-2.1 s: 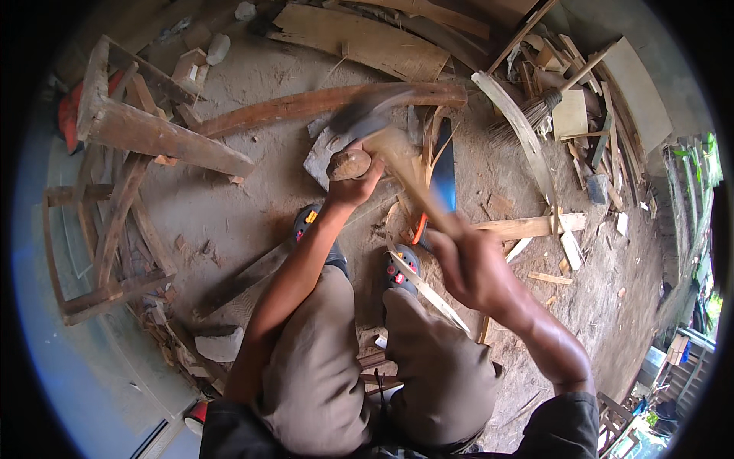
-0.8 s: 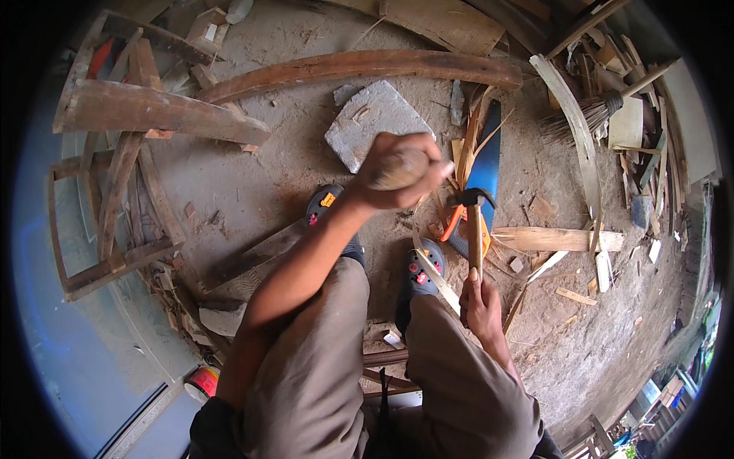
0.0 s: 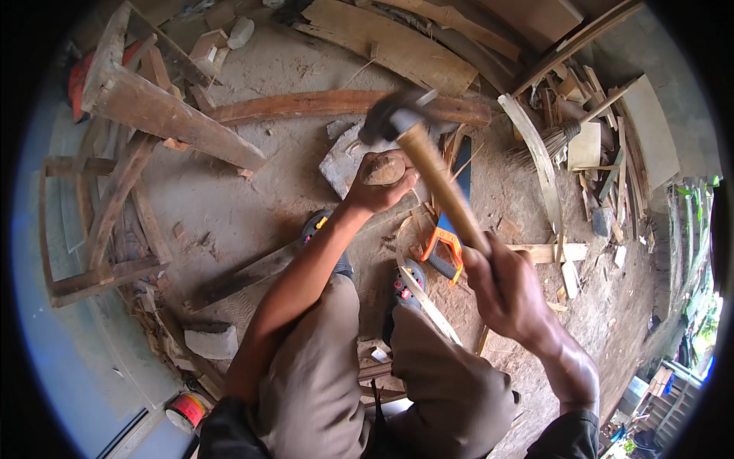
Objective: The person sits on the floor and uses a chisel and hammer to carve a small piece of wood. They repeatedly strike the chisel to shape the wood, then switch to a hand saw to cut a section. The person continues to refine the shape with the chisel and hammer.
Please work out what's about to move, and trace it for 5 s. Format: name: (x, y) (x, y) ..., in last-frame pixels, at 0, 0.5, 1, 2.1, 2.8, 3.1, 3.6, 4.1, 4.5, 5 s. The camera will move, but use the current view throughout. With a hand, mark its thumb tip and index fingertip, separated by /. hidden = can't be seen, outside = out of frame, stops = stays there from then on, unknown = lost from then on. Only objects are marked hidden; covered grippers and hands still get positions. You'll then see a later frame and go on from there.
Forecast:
claw hammer with wooden handle: (436, 174) (456, 191) (461, 235) (468, 240) stops
long knife with wooden handle: (384, 174) (335, 155) (321, 150) (352, 215) (406, 282) (395, 260) (430, 261) (422, 268) (431, 274) (437, 244)
notched wooden beam: (287, 255) (287, 255) (287, 255) (287, 255) (287, 255) (287, 255) (298, 251) (298, 240) stops
left hand: (416, 172)/(412, 175) (337, 112)/(330, 123) (306, 99)/(302, 113) (371, 223)/(364, 220) (399, 288)/(427, 235) (358, 273)/(365, 214) (297, 265)/(295, 237) (294, 251)/(292, 226) (294, 235)/(290, 225) (377, 213)/(377, 203)
right hand: (465, 261)/(476, 260) (464, 235)/(462, 263) (464, 269)/(464, 284) (452, 265)/(466, 255) (420, 273)/(393, 292) (412, 288)/(382, 296) (453, 274)/(450, 287) (434, 296)/(437, 302) (443, 298)/(451, 307) (437, 273)/(436, 281)

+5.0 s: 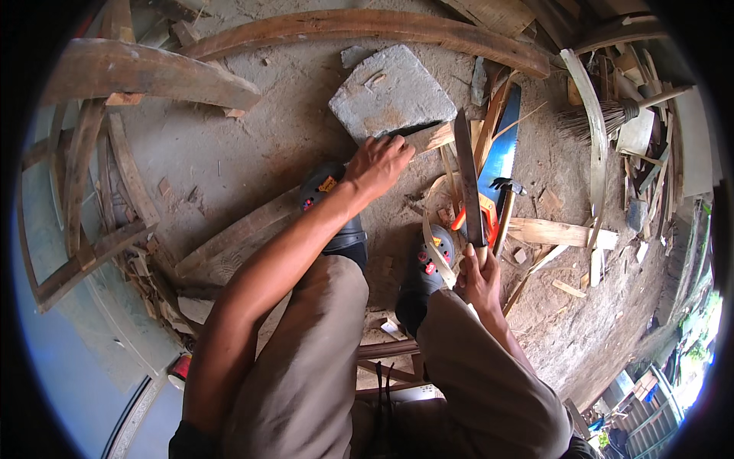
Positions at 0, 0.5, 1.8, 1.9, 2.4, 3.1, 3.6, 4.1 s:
long knife with wooden handle: (473, 212) (472, 217) (456, 209) (455, 209) (455, 208) (450, 232) (434, 227) (505, 192)
notched wooden beam: (300, 201) (300, 201) (298, 200) (299, 198) (313, 183) (307, 185) (293, 197) (301, 191)
left hand: (402, 165)/(403, 153) (401, 164)/(403, 155) (386, 169)/(385, 148) (389, 170)/(386, 148) (388, 167)/(383, 155) (385, 164)/(381, 151) (366, 170)/(359, 144) (368, 175)/(362, 151)
right hand: (470, 249)/(466, 257) (468, 251)/(464, 261) (454, 253)/(458, 262) (452, 254)/(456, 259) (451, 254)/(455, 256) (460, 276)/(464, 275) (455, 280)/(460, 270) (488, 243)/(499, 229)

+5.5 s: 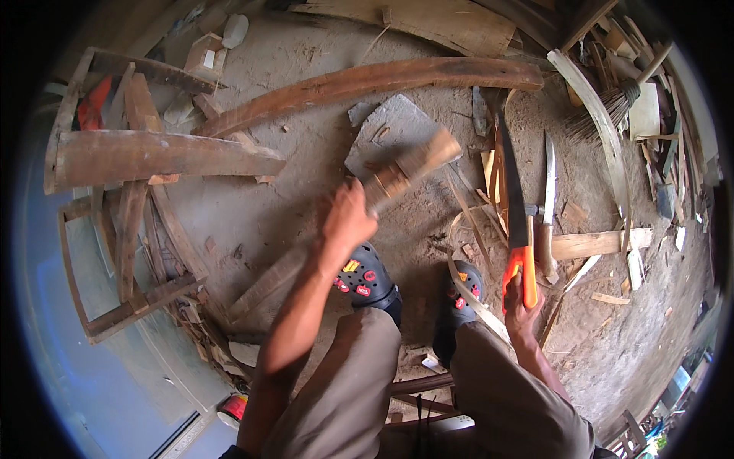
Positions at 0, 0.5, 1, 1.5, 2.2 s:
hand saw with orange handle: (515, 207) (482, 188) (461, 186) (442, 193) (448, 193)
notched wooden beam: (333, 224) (323, 211) (323, 206) stops
left hand: (370, 211)/(352, 185) (369, 191)/(347, 167) (371, 183)/(338, 165) (364, 177)/(337, 160) (359, 175)/(337, 162)
right hand: (515, 277)/(512, 285) (502, 285)/(505, 288) (493, 280)/(495, 285) (483, 288)/(485, 295) (487, 288)/(489, 288)

